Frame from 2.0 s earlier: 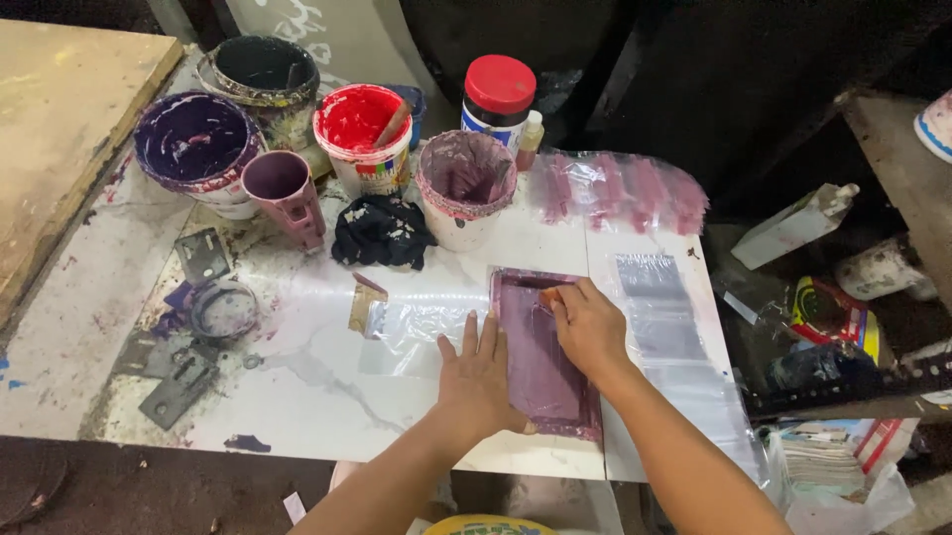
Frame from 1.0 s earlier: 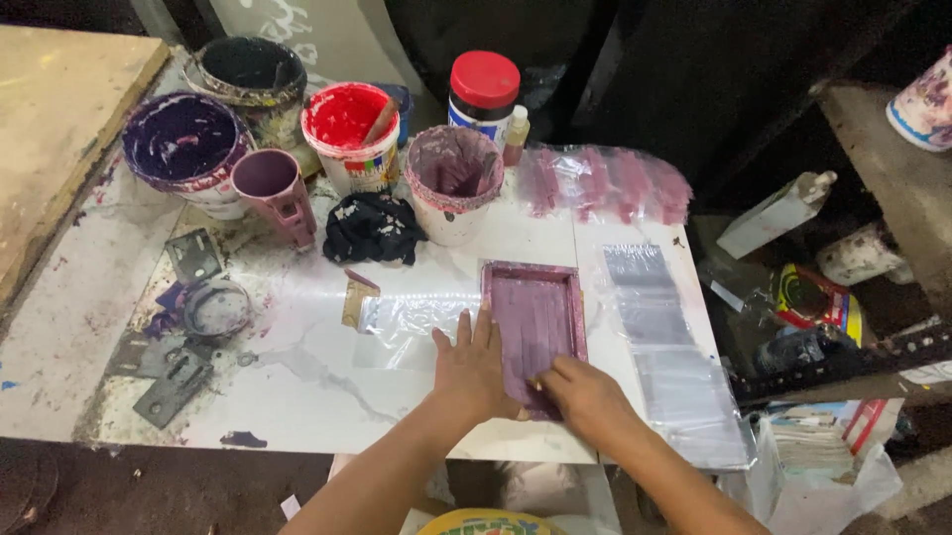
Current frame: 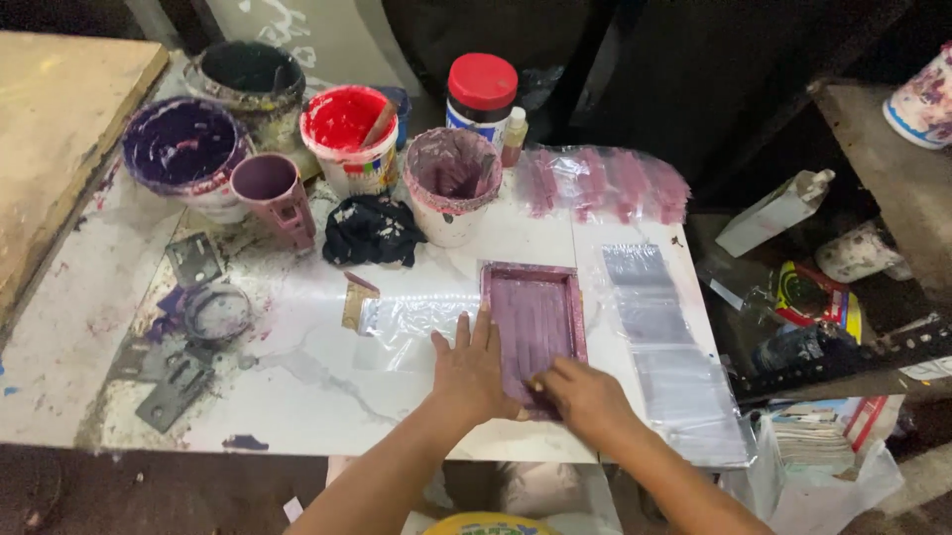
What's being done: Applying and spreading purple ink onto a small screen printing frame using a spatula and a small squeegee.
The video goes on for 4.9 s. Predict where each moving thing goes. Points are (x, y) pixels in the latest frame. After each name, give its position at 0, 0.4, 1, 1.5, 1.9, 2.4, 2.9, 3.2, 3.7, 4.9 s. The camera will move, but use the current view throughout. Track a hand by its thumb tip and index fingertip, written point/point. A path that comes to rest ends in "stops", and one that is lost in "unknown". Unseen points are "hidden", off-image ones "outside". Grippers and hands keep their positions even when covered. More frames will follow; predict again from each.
small yellow-orange squeegee: (540, 385) (543, 289) (544, 379) (523, 282) (532, 382) (549, 304) (540, 359) (543, 328) (534, 339) (540, 397)
right hand: (545, 386)/(542, 385) (545, 294)/(543, 291) (559, 393)/(545, 377) (527, 285)/(521, 283) (552, 397)/(533, 381) (562, 306)/(548, 300) (551, 373)/(537, 355) (552, 334)/(541, 327) (534, 345)/(533, 348) (549, 400)/(535, 381)

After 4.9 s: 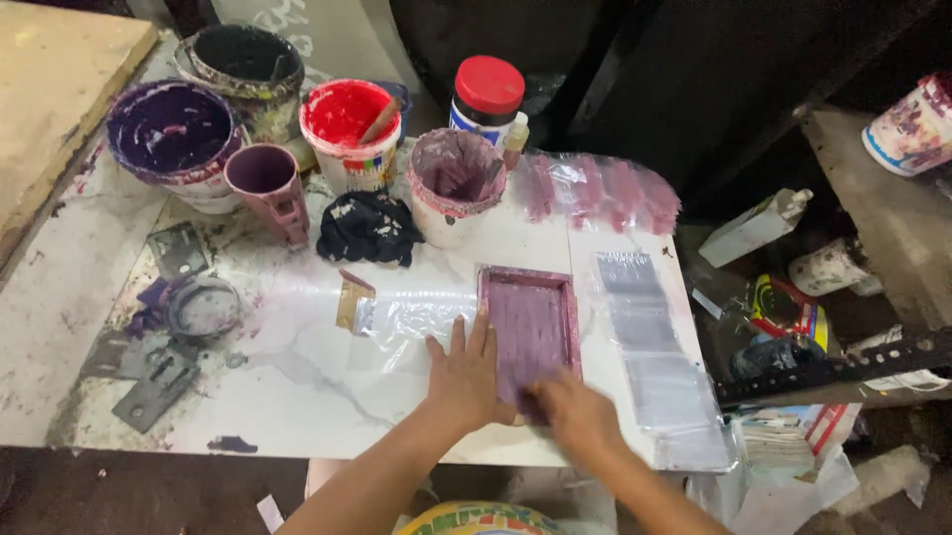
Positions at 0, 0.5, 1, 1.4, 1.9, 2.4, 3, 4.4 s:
small yellow-orange squeegee: (533, 401) (538, 343) (540, 322) (529, 333) (539, 349) (513, 304) (537, 328) (521, 334)
right hand: (541, 405)/(528, 385) (545, 349)/(535, 342) (544, 327)/(539, 322) (534, 337)/(533, 339) (545, 354)/(537, 351) (513, 313)/(515, 316) (545, 331)/(533, 323) (528, 340)/(519, 335)

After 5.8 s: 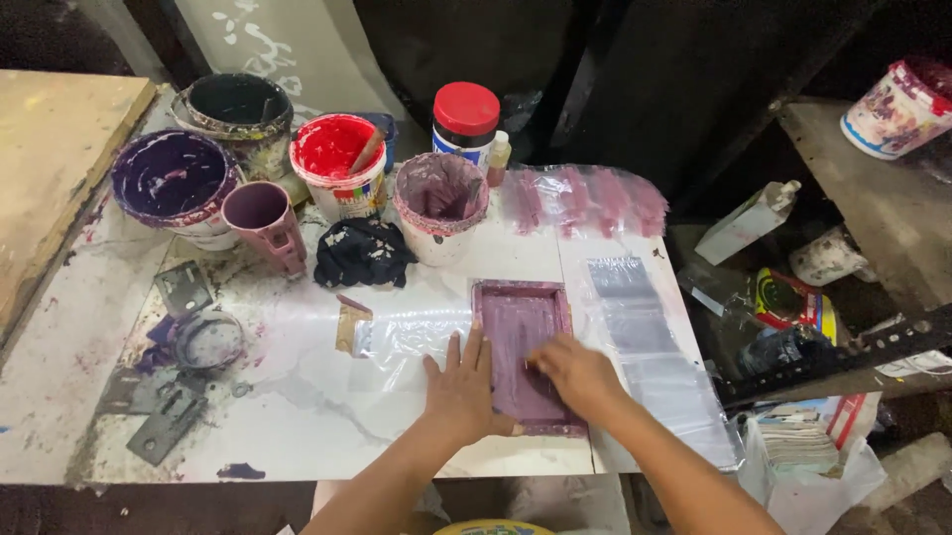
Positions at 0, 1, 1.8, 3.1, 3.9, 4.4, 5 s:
small yellow-orange squeegee: (535, 364) (525, 407) (526, 366) (545, 358) (538, 395) (529, 302) (534, 407)
right hand: (543, 363)/(539, 360) (551, 412)/(525, 405) (529, 373)/(534, 369) (550, 361)/(538, 354) (552, 413)/(539, 393) (535, 307)/(527, 304) (538, 422)/(530, 405)

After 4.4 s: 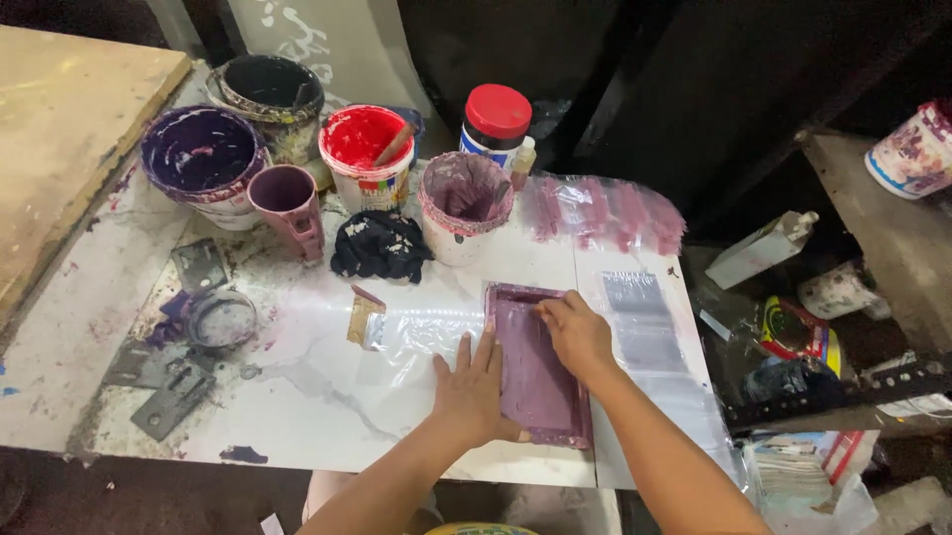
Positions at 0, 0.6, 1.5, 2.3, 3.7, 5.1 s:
small yellow-orange squeegee: (541, 309) (540, 415) (536, 417) (539, 399) (542, 302) (518, 390)
right hand: (547, 315)/(539, 311) (542, 431)/(536, 413) (542, 439)/(536, 418) (552, 417)/(537, 395) (544, 309)/(544, 304) (529, 398)/(520, 391)

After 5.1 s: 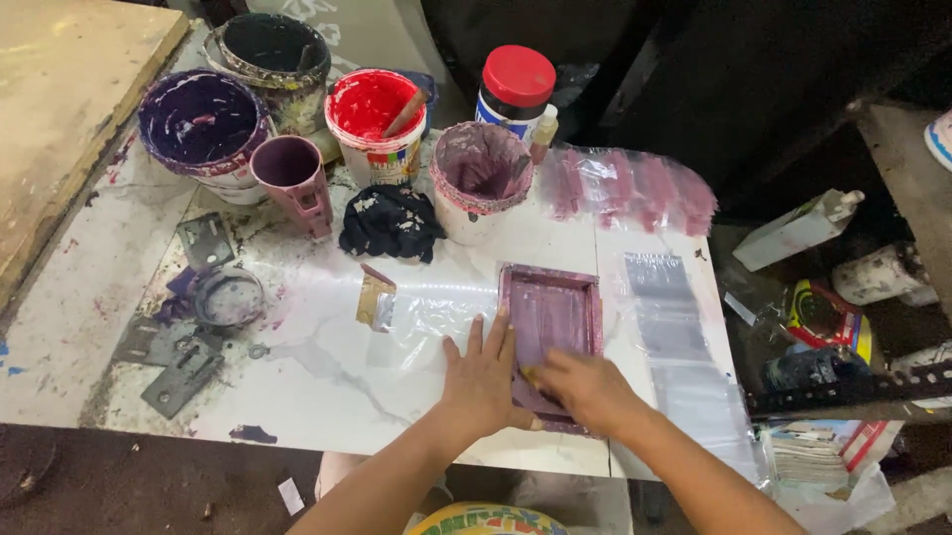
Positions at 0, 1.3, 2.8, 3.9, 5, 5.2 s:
small yellow-orange squeegee: (531, 376) (552, 348) (549, 398) (550, 400) (556, 298) (560, 297)
right hand: (542, 384)/(532, 377) (558, 355)/(556, 349) (558, 408)/(550, 401) (554, 400)/(559, 404) (556, 304)/(557, 302) (559, 305)/(562, 305)

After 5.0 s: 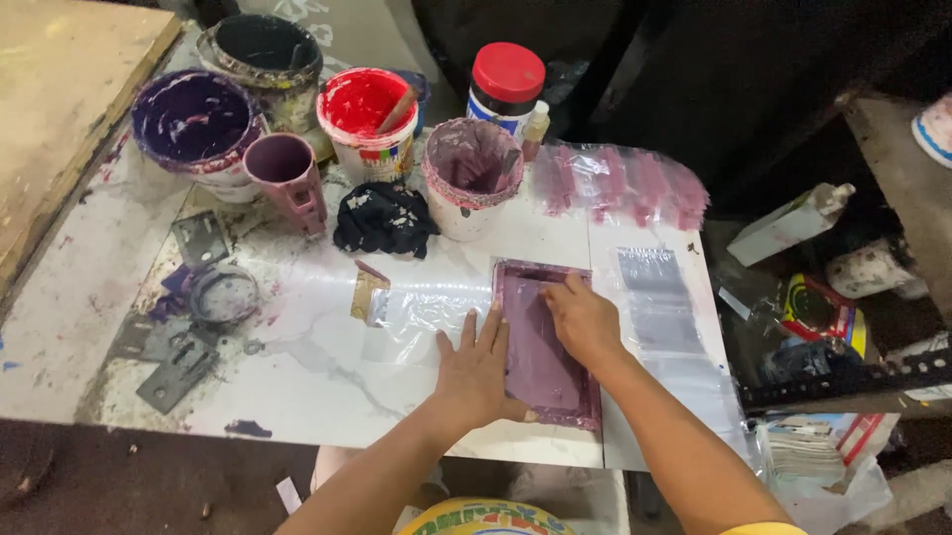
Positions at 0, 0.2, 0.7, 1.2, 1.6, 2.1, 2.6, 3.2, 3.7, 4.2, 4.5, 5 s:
small yellow-orange squeegee: (549, 291) (552, 291) (561, 284) (551, 283) (517, 272) (527, 379) (544, 317) (532, 396) (547, 312) (572, 312) (567, 310) (556, 390)
right hand: (549, 298)/(550, 295) (552, 298)/(554, 298) (562, 289)/(563, 286) (550, 288)/(557, 288) (521, 279)/(521, 282) (536, 386)/(542, 387) (548, 324)/(551, 318) (546, 400)/(547, 403) (553, 319)/(548, 315) (575, 317)/(576, 317) (571, 311)/(573, 311) (570, 406)/(556, 393)

